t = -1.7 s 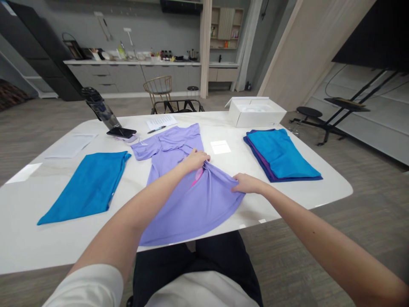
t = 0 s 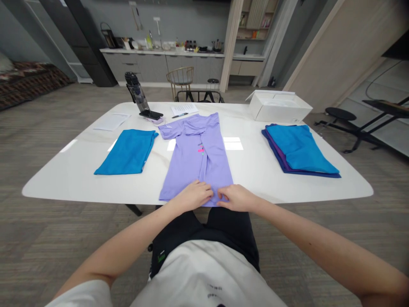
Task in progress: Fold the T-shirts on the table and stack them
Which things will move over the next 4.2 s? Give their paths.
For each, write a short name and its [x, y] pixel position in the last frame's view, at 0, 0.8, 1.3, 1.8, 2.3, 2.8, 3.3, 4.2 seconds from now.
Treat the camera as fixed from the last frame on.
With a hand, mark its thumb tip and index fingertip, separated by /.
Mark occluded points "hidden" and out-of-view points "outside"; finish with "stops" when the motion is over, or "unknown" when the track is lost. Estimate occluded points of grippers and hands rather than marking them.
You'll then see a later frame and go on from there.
left hand: [211, 199]/[210, 199] [212, 198]/[211, 197] [200, 189]/[204, 186] [202, 199]/[203, 197] [199, 198]/[202, 199] [206, 196]/[206, 197] [209, 183]/[210, 179] [171, 124]/[172, 122]
right hand: [218, 204]/[220, 200] [216, 201]/[218, 197] [236, 199]/[231, 191] [236, 201]/[230, 198] [239, 202]/[231, 194] [231, 199]/[231, 198] [222, 174]/[220, 170] [192, 124]/[190, 124]

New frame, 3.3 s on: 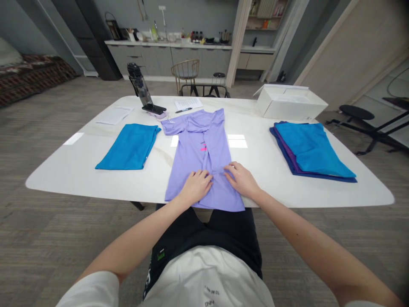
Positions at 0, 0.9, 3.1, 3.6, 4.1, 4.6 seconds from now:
left hand: [211, 183]/[212, 179] [174, 119]/[175, 118] [200, 117]/[204, 114] [198, 114]/[197, 113] [205, 119]/[205, 115] [198, 137]/[192, 135]
right hand: [225, 174]/[224, 170] [196, 120]/[194, 120] unknown

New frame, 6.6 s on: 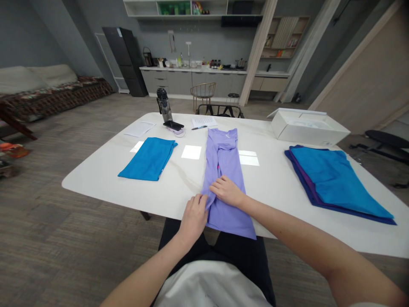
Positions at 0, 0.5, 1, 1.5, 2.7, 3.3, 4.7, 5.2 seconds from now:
lavender T-shirt: [225, 175] [224, 177] [226, 177] [225, 175] [226, 175] [227, 177] [225, 154] [225, 150]
left hand: [203, 206]/[209, 200] [212, 219]/[217, 218] [219, 229]/[224, 228] [207, 213]/[214, 213] [204, 215]/[214, 214] [203, 216]/[215, 219] [216, 152]/[215, 151] [216, 146]/[217, 147]
right hand: [212, 189]/[213, 191] [223, 200]/[222, 200] [229, 209]/[229, 211] [223, 214]/[220, 208] [222, 213]/[216, 199] [254, 211]/[245, 211] [235, 153]/[236, 154] [234, 149]/[232, 148]

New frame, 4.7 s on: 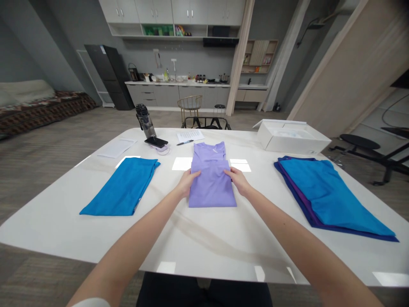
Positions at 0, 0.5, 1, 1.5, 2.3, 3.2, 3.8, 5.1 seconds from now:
lavender T-shirt: [211, 177] [211, 172] [210, 160] [210, 159] [210, 159] [210, 160] stops
left hand: [202, 173]/[202, 170] [202, 165]/[203, 165] [203, 142]/[204, 144] [199, 144]/[197, 145] [198, 140]/[200, 137] [208, 151]/[203, 147] [209, 161]/[206, 157] [193, 179]/[196, 180]
right hand: [223, 171]/[224, 172] [222, 167]/[219, 166] [221, 146]/[219, 147] [220, 144]/[221, 146] [222, 142]/[223, 140] [214, 151]/[218, 148] [214, 161]/[216, 155] [227, 180]/[231, 182]

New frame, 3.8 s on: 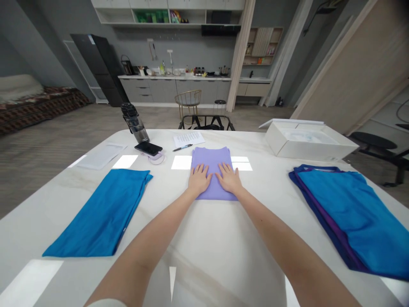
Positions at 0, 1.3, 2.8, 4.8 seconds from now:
lavender T-shirt: [213, 173] [214, 179] [223, 228] [348, 216]
left hand: [211, 174]/[208, 167] [193, 202]/[196, 200] [210, 189]/[206, 185] [333, 172]/[328, 170]
right hand: [217, 173]/[220, 165] [235, 200]/[239, 200] [236, 191]/[237, 188] [379, 170]/[368, 167]

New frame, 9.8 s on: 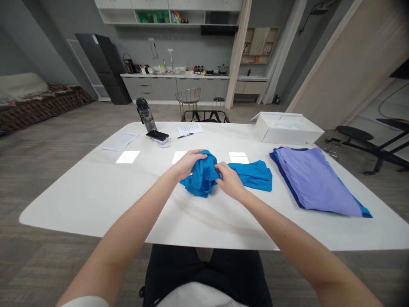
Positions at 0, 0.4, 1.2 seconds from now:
left hand: [208, 157]/[211, 152] [207, 167]/[207, 141] [205, 170]/[212, 154]
right hand: [217, 177]/[211, 171] [223, 156]/[224, 163] [229, 173]/[227, 160]

